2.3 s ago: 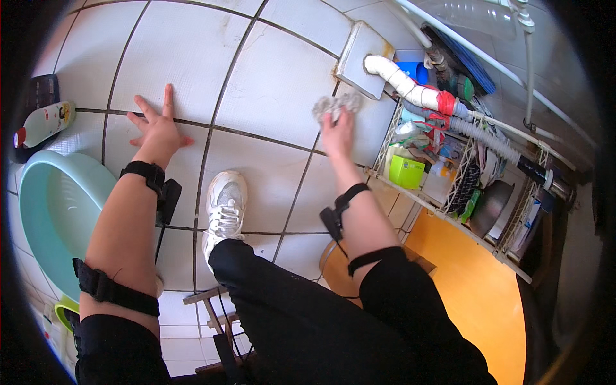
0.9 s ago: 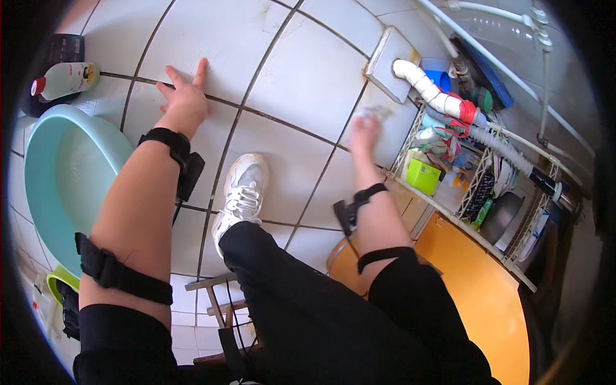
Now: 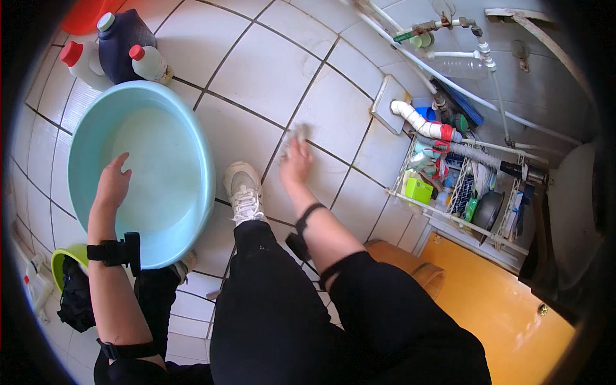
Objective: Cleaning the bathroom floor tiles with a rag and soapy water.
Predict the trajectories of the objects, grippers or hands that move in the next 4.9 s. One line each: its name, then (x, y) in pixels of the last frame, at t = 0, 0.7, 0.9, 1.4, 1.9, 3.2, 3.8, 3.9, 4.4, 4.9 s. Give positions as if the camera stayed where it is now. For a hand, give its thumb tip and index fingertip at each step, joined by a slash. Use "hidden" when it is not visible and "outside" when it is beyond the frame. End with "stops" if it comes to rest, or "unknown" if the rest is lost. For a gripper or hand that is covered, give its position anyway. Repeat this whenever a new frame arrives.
gray cleaning rag: (296, 136) (273, 144) (265, 132) (258, 92) (352, 90) (278, 48) (317, 18) (298, 14) (310, 21) (270, 57)
left hand: (125, 170)/(123, 152) (125, 161)/(118, 145) (116, 162)/(108, 147) (115, 142)/(114, 131) (124, 131)/(125, 124) (209, 91)/(199, 81) (225, 91)/(224, 73) (227, 94)/(225, 72) (215, 88)/(220, 72) (220, 79)/(219, 72)
right hand: (290, 152)/(296, 137) (271, 148)/(283, 137) (277, 133)/(285, 117) (257, 108)/(262, 98) (346, 89)/(356, 86) (286, 63)/(281, 50) (305, 28)/(307, 21) (292, 25)/(295, 16) (297, 28)/(301, 19) (282, 69)/(273, 60)

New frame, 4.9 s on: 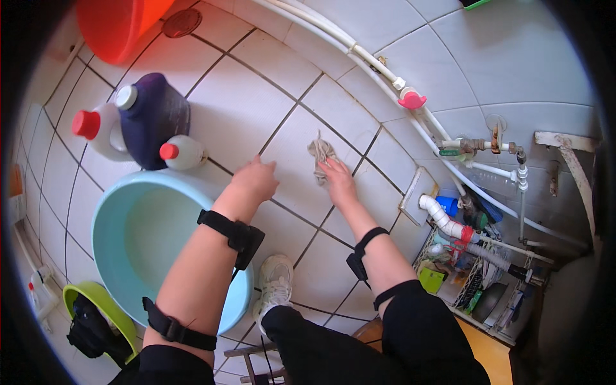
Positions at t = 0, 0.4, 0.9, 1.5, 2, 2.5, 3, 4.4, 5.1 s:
gray cleaning rag: (321, 154) (345, 192) (386, 243) (406, 166) (373, 153) (349, 142) (369, 92) (377, 99) (403, 127)
left hand: (270, 181)/(268, 168) (263, 222)/(261, 198) (193, 307)/(187, 274) (171, 282)/(168, 264) (172, 250)/(170, 230) (287, 170)/(285, 161) (268, 165)/(278, 146) (254, 164)/(274, 144) (253, 162)/(272, 145)
right hand: (331, 170)/(324, 157) (365, 183)/(356, 175) (427, 223)/(405, 217) (428, 154)/(421, 146) (412, 138)/(406, 136) (350, 141)/(356, 127) (371, 86)/(378, 84) (390, 103)/(388, 96) (400, 117)/(396, 113)

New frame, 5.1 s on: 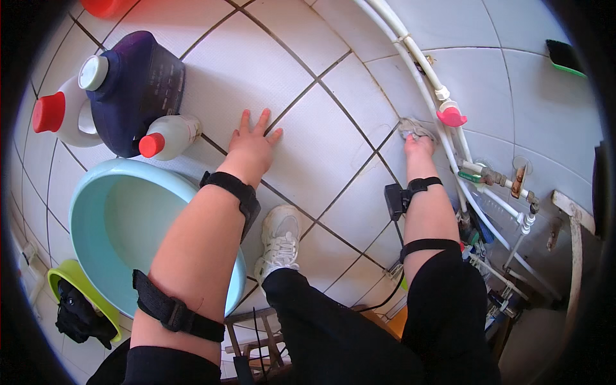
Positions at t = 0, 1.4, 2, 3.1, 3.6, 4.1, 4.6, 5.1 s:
gray cleaning rag: (415, 128) (426, 146) (433, 178) (383, 107) (411, 143) (355, 75) (390, 79) (367, 77)
left hand: (247, 151)/(271, 131) (251, 149)/(277, 129) (252, 159)/(271, 128) (250, 155)/(268, 127) (258, 158)/(281, 125) (249, 150)/(279, 127) (255, 154)/(282, 128) (265, 158)/(277, 126)
right hand: (415, 118)/(410, 111) (431, 137)/(434, 134) (439, 166)/(441, 163) (408, 117)/(406, 116) (424, 139)/(423, 137) (380, 88)/(377, 81) (405, 81)/(398, 71) (381, 80)/(385, 69)

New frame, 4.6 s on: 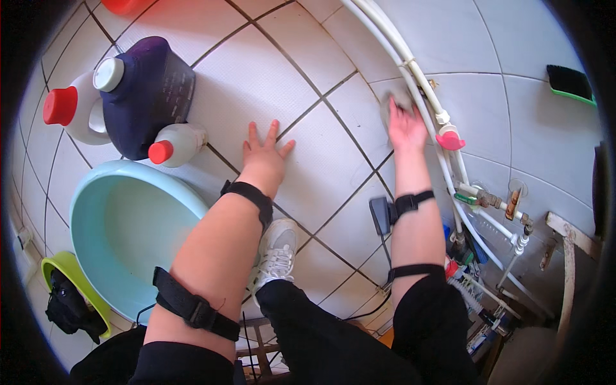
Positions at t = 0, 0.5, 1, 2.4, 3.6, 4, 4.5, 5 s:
gray cleaning rag: (397, 101) (375, 98) (343, 116) (323, 96) (363, 96) (357, 38) (349, 87) (308, 105)
large white jug with red cap: (84, 111) (84, 111) (84, 111) (89, 115) (51, 96) (74, 77) (65, 90) (78, 84)
left hand: (261, 166)/(289, 143) (271, 171)/(285, 141) (233, 220)/(245, 203) (96, 146)/(108, 99) (75, 109)/(54, 74) (81, 99)/(57, 73) (69, 103)/(52, 79) (71, 107)/(54, 83)
right hand: (411, 104)/(405, 93) (388, 102)/(393, 91) (322, 139)/(334, 119) (327, 103)/(324, 81) (380, 88)/(381, 87) (351, 28)/(364, 25) (363, 87)/(369, 84) (318, 102)/(329, 88)

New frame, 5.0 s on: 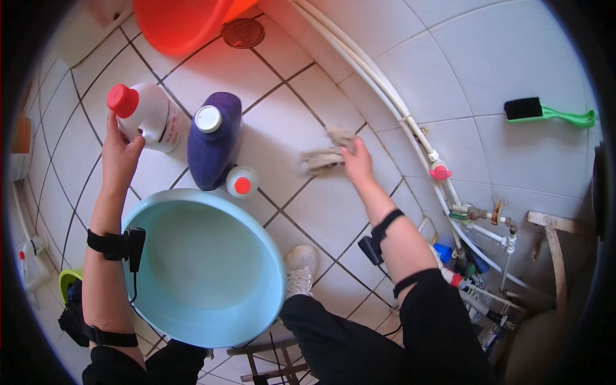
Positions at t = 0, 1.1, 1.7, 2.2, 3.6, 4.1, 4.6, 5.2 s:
gray cleaning rag: (327, 152) (313, 153) (365, 199) (364, 201) (367, 195) (360, 201) (376, 180) (371, 180)
left hand: (135, 134)/(113, 105) (131, 130)/(114, 112) (236, 167)/(224, 146) (296, 221)/(295, 200) unknown
right hand: (336, 150)/(343, 138) (328, 177)/(330, 164) (361, 215)/(366, 203) (363, 211)/(364, 206) (370, 207)/(369, 202) (361, 216)/(361, 214) (380, 191)/(380, 188) (381, 186)/(381, 186)

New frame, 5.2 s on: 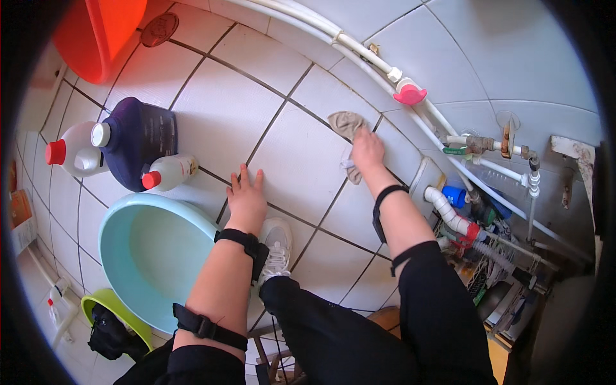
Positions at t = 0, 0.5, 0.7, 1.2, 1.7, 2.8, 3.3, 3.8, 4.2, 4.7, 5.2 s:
gray cleaning rag: (346, 127) (369, 118) (371, 123) (354, 182) (350, 180) (348, 186) (366, 173) (377, 153) (328, 132) (415, 148) (307, 135)
right hand: (360, 132)/(362, 133) (374, 130)/(374, 129) (377, 137)/(378, 138) (370, 181)/(370, 181) (352, 185)/(357, 171) (360, 179)/(360, 176) (366, 175)/(367, 171) (375, 157)/(377, 143) (323, 138)/(325, 131) (410, 153)/(421, 152) (308, 153)/(307, 135)

